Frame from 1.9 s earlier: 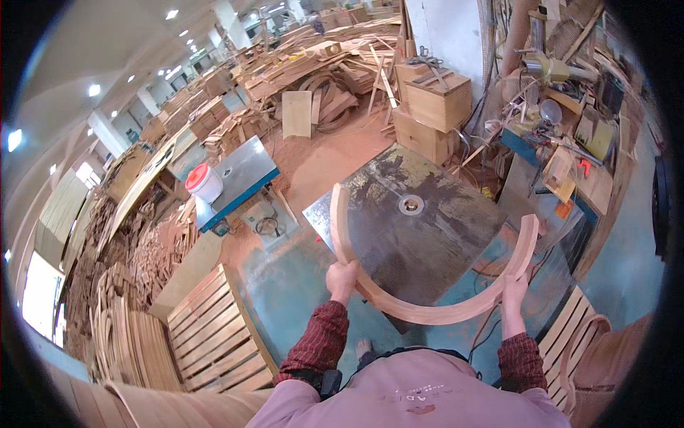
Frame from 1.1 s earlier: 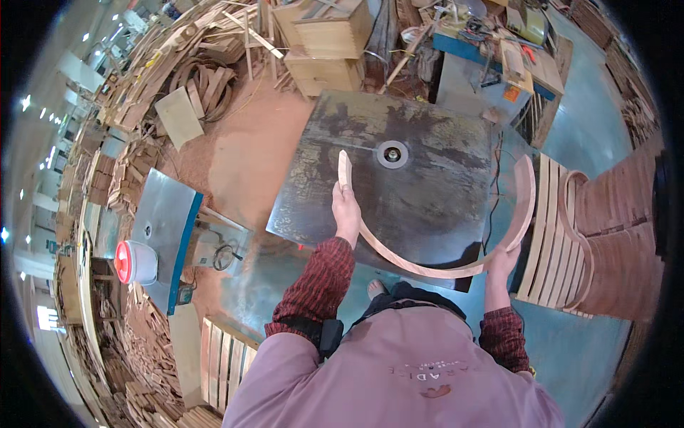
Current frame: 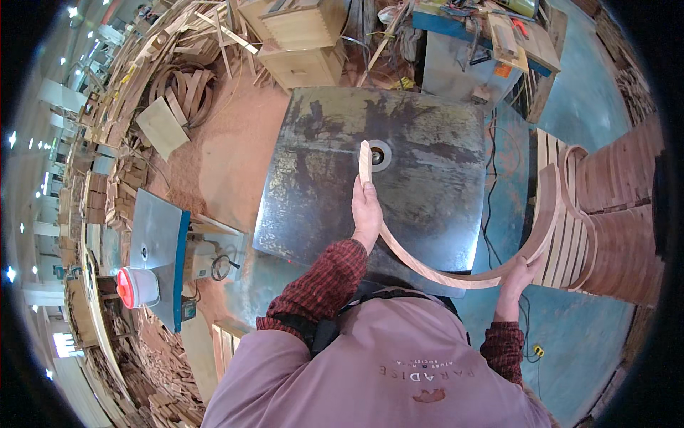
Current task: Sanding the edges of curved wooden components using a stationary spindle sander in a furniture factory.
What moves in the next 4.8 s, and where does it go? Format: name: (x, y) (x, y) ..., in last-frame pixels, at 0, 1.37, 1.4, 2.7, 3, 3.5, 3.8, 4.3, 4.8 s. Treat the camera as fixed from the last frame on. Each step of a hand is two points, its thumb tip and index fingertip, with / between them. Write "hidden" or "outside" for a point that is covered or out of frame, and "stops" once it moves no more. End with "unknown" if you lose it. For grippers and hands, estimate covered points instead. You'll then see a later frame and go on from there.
curved wooden arch piece: (468, 282) (458, 245) (456, 243) (389, 169) (372, 165) (352, 174) (345, 184) (337, 219) (339, 241)
left hand: (367, 183)/(360, 174) (368, 134)/(368, 131) (367, 133)/(368, 130) (313, 97)/(315, 99) (288, 111)/(291, 110) (255, 140)/(261, 139) (245, 162)/(249, 161) (235, 213)/(233, 211) (361, 234)/(346, 224)
right hand: (523, 257)/(539, 244) (516, 231)/(532, 223) (515, 230)/(532, 223) (471, 146)/(492, 140) (451, 125)/(470, 117) (418, 118)/(435, 104) (402, 118)/(419, 102) (383, 137)/(396, 116) (379, 168)/(393, 143)

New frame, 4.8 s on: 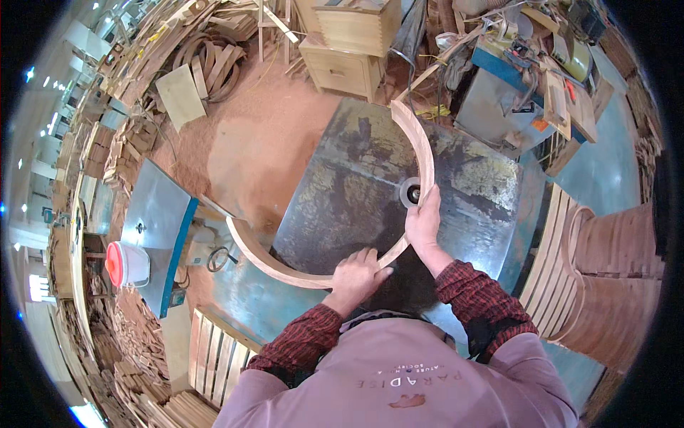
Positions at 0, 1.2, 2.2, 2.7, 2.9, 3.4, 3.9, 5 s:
curved wooden arch piece: (363, 273) (351, 268) (323, 301) (321, 307) (319, 313) (341, 283) (398, 279) (442, 310)
left hand: (388, 271)/(374, 257) (351, 280)/(337, 275) (343, 306)/(335, 304) (335, 313)/(330, 311) (333, 319)/(324, 316) (356, 300)/(326, 280) (344, 254)/(352, 237) (368, 226)/(361, 213)
right hand: (417, 206)/(437, 185) (427, 147)/(432, 129) (425, 209)/(438, 189) (424, 223)/(439, 202) (420, 230)/(436, 210) (408, 277)/(399, 224) (370, 278)/(390, 267) (505, 285)/(521, 277)

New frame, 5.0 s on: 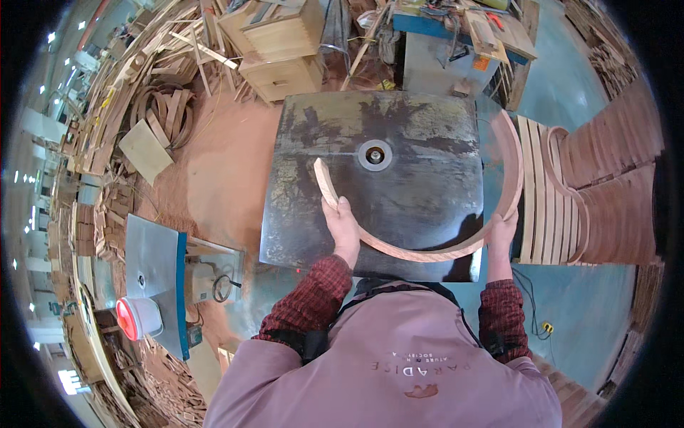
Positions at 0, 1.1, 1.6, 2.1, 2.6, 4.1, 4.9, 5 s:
curved wooden arch piece: (440, 256) (468, 266) (470, 257) (466, 245) (463, 235) (438, 180) (394, 162) (390, 162)
left hand: (341, 199)/(331, 190) (381, 189)/(369, 179) (383, 177)/(369, 169) (379, 162)/(367, 152) (375, 147)/(364, 142) (341, 106)/(338, 106) (293, 119)/(289, 119) (285, 125)/(282, 125)
right hand: (495, 213)/(508, 202) (524, 241)/(534, 228) (523, 233)/(535, 221) (520, 226)/(529, 214) (516, 219)/(529, 209) (488, 159)/(503, 156) (446, 127)/(459, 118) (439, 126)/(452, 116)

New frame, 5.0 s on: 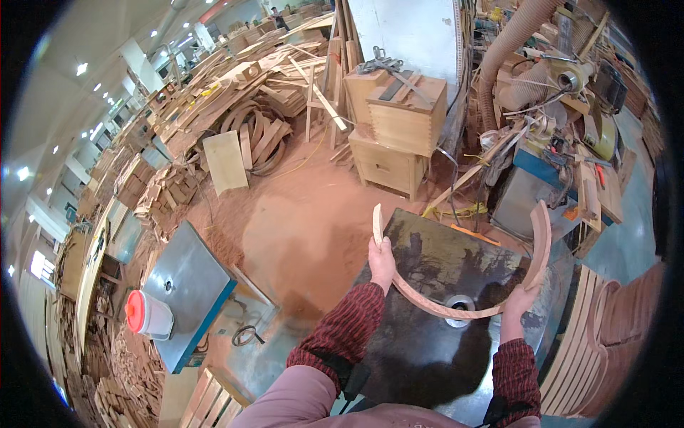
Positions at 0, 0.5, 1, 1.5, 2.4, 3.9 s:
curved wooden arch piece: (466, 314) (424, 320) (413, 343) (407, 365) (416, 369) (372, 411)
left hand: (384, 239)/(380, 235) (345, 259)/(345, 258) (314, 298)/(315, 295) (352, 350)/(338, 333) (414, 380)/(404, 374) (373, 415)/(367, 413)
right hand: (520, 287)/(534, 279) (496, 281)/(511, 270) (474, 289)/(491, 272) (465, 304)/(479, 284) (458, 230)/(457, 213) (469, 320)/(478, 295)

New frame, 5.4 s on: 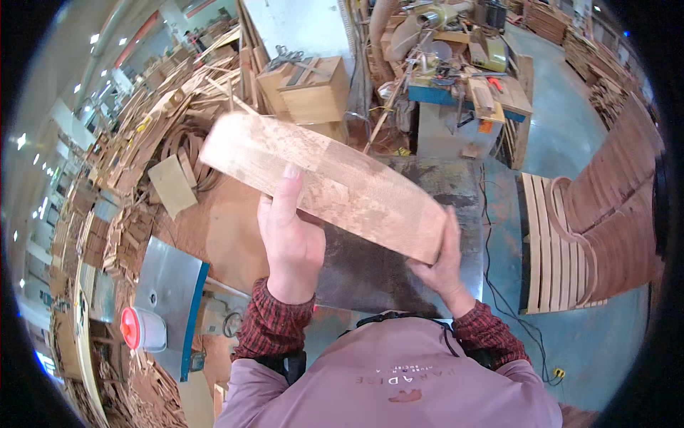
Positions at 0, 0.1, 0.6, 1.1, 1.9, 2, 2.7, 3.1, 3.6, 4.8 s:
curved wooden arch piece: (342, 187) (368, 191) (501, 218) (520, 256) (511, 234) (512, 236) (509, 241) (502, 237) (488, 230) (421, 213)
left hand: (290, 172)/(295, 148) (306, 173)/(313, 150) (458, 219)/(457, 202) (442, 212)/(442, 198) (423, 196)/(423, 189) (423, 196)/(423, 190) (415, 204)/(414, 191) (405, 207)/(404, 193) (385, 213)/(385, 202) (324, 240)/(317, 238)
right hand: (413, 258)/(447, 214) (436, 250)/(469, 214) (516, 322)/(517, 316) (510, 348)/(507, 347) (520, 335)/(507, 335) (520, 335)/(507, 335) (517, 335)/(505, 334) (516, 329)/(506, 329) (514, 318)/(504, 317) (491, 283)/(488, 290)

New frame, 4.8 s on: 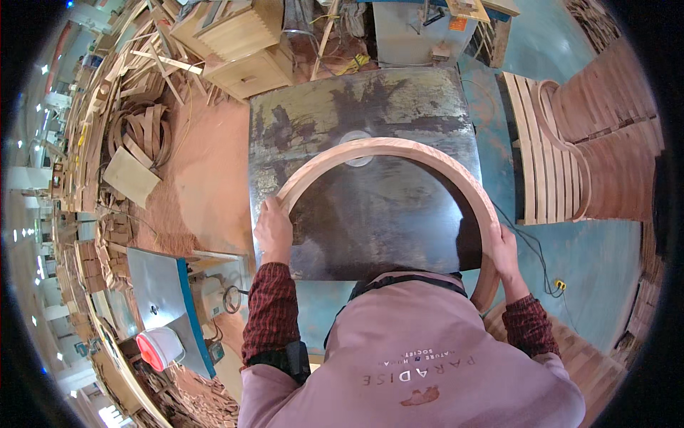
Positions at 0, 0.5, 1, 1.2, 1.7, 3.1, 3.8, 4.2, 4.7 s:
curved wooden arch piece: (398, 147) (367, 147) (361, 148) (364, 148) (359, 149) (284, 160) (212, 165) (201, 149) (128, 166)
left hand: (284, 205)/(276, 204) (263, 224)/(255, 224) (257, 232)/(247, 233) (259, 222)/(246, 224) (264, 205)/(252, 212) (239, 249)/(231, 259) (207, 245)/(206, 256) (197, 241)/(199, 255) (188, 259)/(198, 259)
right hand: (493, 225)/(490, 229) (472, 206)/(471, 203) (456, 193)/(457, 194) (466, 214)/(470, 199) (471, 229)/(470, 216) (415, 177)/(416, 167) (320, 125)/(322, 118) (306, 114)/(316, 113) (305, 85)/(301, 85)

